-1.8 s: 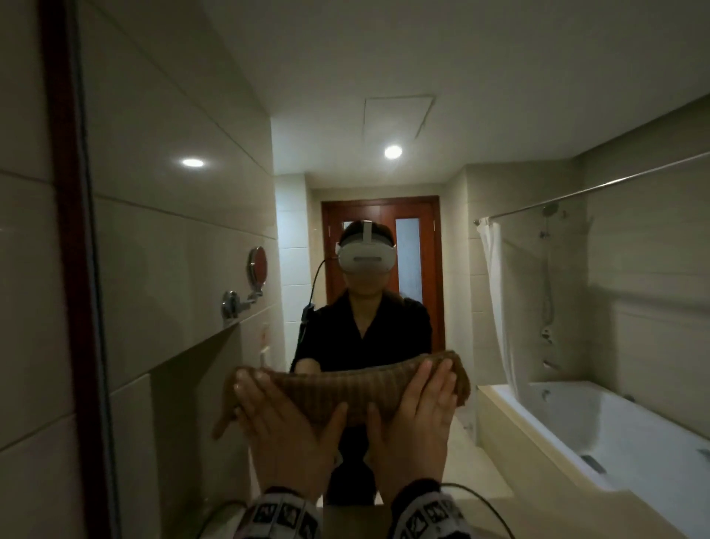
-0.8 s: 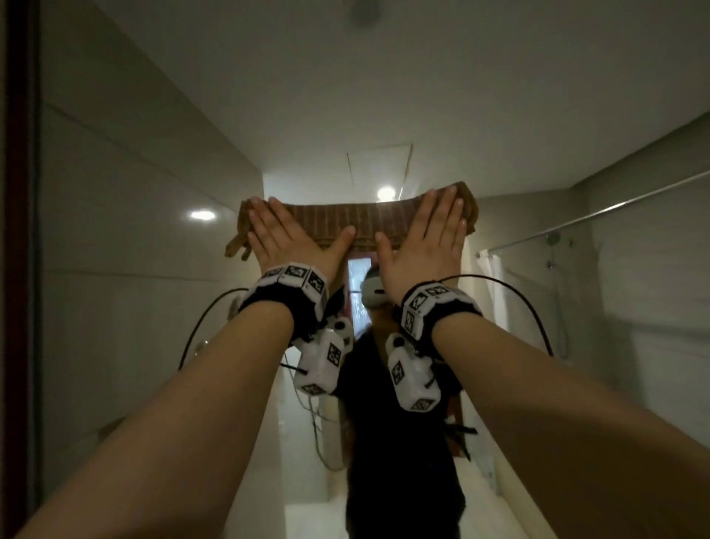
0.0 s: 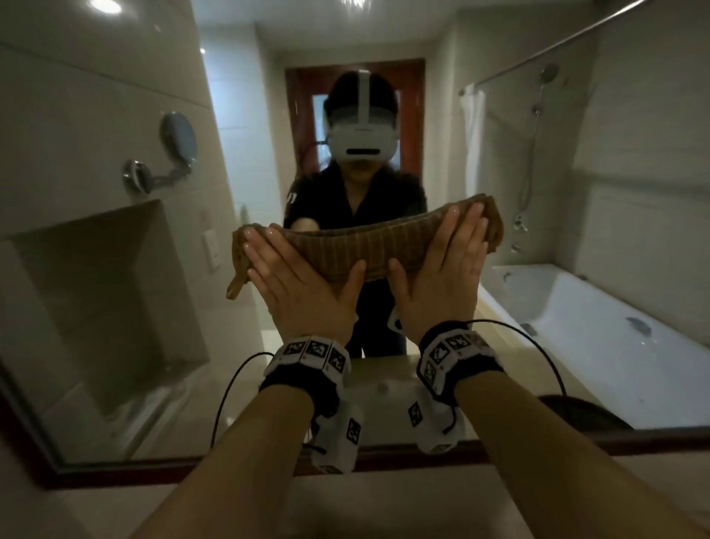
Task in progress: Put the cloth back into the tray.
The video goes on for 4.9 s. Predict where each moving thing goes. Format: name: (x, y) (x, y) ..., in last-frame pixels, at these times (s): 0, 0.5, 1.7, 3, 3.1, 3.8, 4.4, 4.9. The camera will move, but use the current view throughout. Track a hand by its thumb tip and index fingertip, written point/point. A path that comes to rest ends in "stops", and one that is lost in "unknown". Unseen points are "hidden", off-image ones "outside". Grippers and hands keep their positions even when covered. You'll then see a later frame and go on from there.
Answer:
brown striped cloth: (366, 247) (404, 394) (513, 166) outside outside (559, 326) (540, 441) (591, 367)
left hand: (362, 259)/(272, 237) (397, 403)/(321, 389) (512, 158)/(395, 142) outside outside (558, 328)/(475, 316) (539, 440)/(461, 437) (591, 366)/(504, 363)
right hand: (396, 258)/(457, 216) (422, 404)/(471, 375) (550, 166)/(622, 127) outside outside (583, 336)/(636, 309) (564, 453)/(606, 429) (624, 369)/(672, 349)

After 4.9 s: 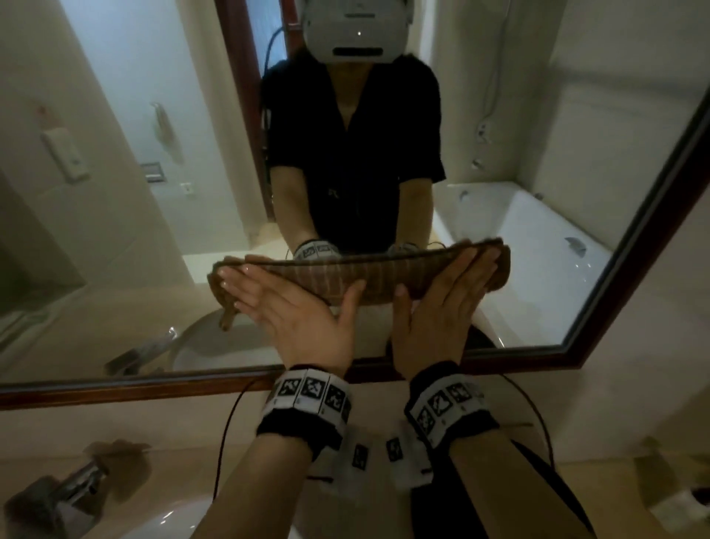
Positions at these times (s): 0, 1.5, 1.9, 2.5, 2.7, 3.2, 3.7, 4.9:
brown striped cloth: (362, 277) outside (494, 235) (475, 351) (478, 340) outside hidden hidden
left hand: (359, 276)/(251, 273) outside (498, 239)/(380, 217) (472, 356)/(386, 347) (472, 340)/(380, 337) outside unknown
right hand: (403, 280)/(469, 254) outside (537, 258)/(605, 225) (503, 364)/(552, 338) (508, 348)/(561, 318) outside unknown

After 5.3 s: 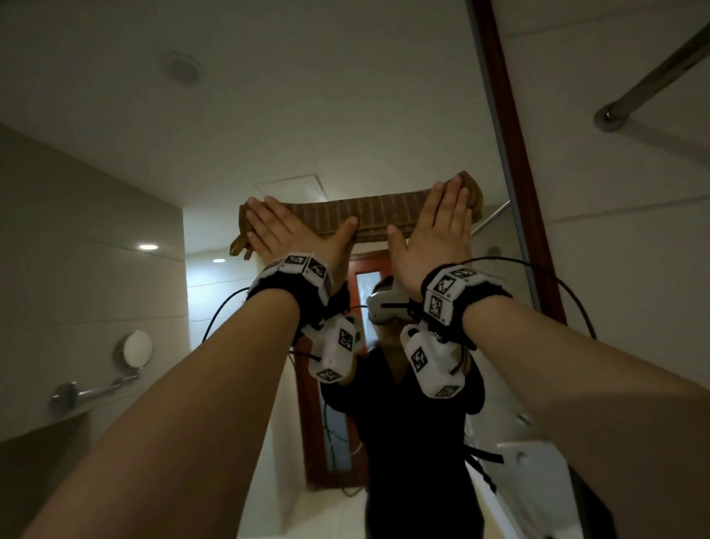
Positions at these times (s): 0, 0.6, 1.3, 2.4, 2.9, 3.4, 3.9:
brown striped cloth: (361, 216) (213, 257) (216, 232) (190, 222) (185, 314) (197, 233) (199, 218)
left hand: (356, 218)/(267, 200) (204, 260)/(133, 236) (211, 235)/(131, 221) (188, 226)/(107, 208) (178, 324)/(106, 294) (192, 237)/(115, 220) (192, 223)/(116, 198)
right hand: (393, 227)/(443, 186) (242, 270)/(291, 229) (249, 237)/(292, 198) (220, 229)/(261, 186) (217, 326)/(258, 278) (227, 232)/(269, 192) (227, 233)/(268, 187)

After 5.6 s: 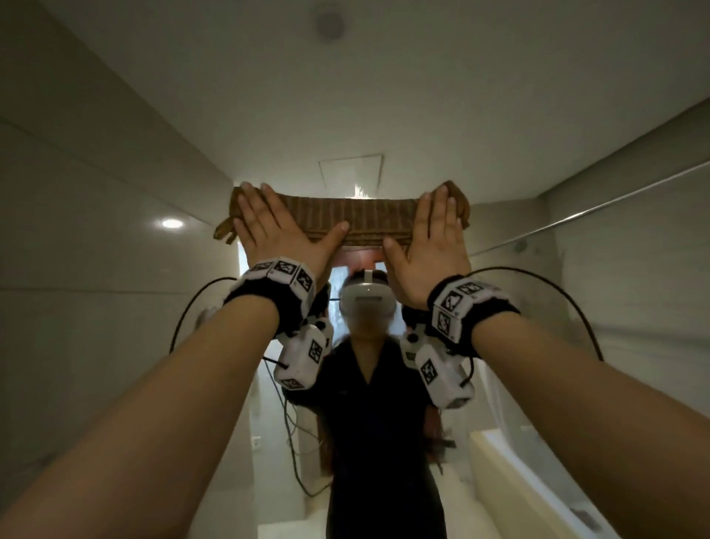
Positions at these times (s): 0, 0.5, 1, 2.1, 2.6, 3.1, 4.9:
brown striped cloth: (351, 219) hidden hidden (205, 316) hidden hidden (119, 537)

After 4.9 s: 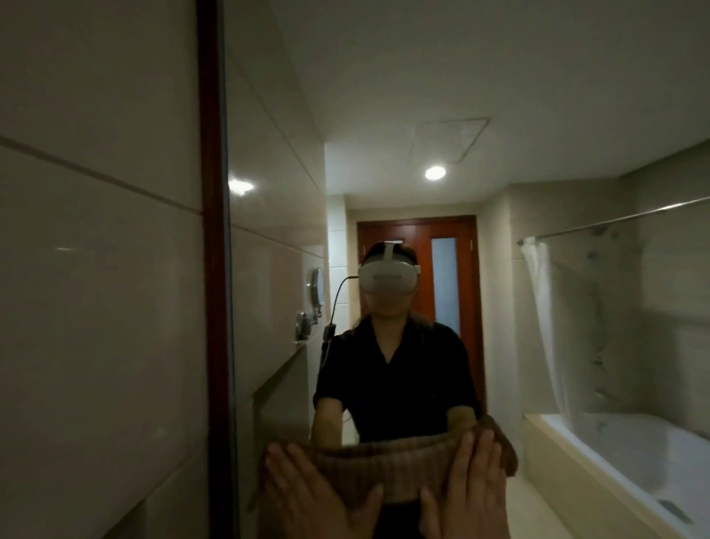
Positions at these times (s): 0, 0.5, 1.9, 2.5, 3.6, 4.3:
brown striped cloth: (388, 467) (398, 167) (338, 281) outside outside outside
left hand: (371, 442)/(313, 433) (391, 177)/(302, 140) (325, 289)/(251, 243) outside outside outside
right hand: (424, 465)/(459, 434) (434, 177)/(486, 131) (373, 307)/(412, 256) outside outside outside

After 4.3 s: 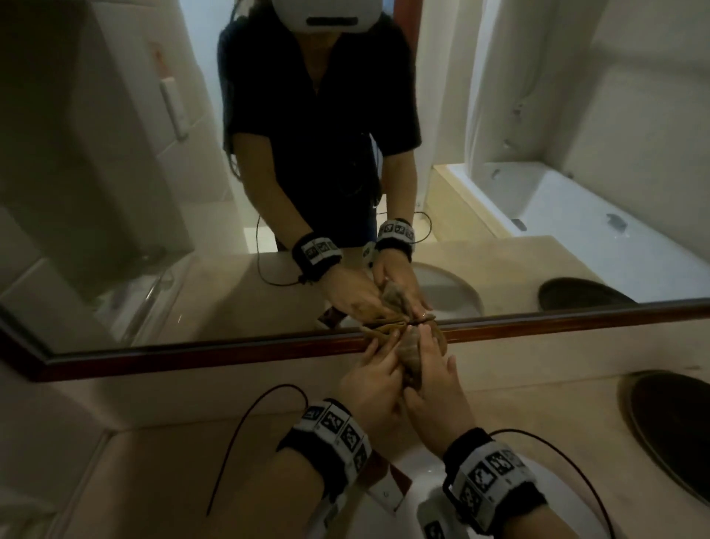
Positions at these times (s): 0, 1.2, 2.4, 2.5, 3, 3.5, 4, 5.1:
brown striped cloth: (410, 347) (464, 339) (539, 334) (581, 332) (627, 326) (661, 326) outside outside
left hand: (404, 396)/(418, 341) (374, 430)/(331, 368) (510, 388)/(483, 327) (532, 383)/(494, 326) (635, 393)/(611, 322) (644, 383)/(611, 320) outside outside
right hand: (403, 382)/(419, 320) (465, 344)/(462, 330) (541, 361)/(530, 345) (586, 355)/(576, 337) (631, 355)/(618, 322) (666, 347)/(649, 323) outside outside

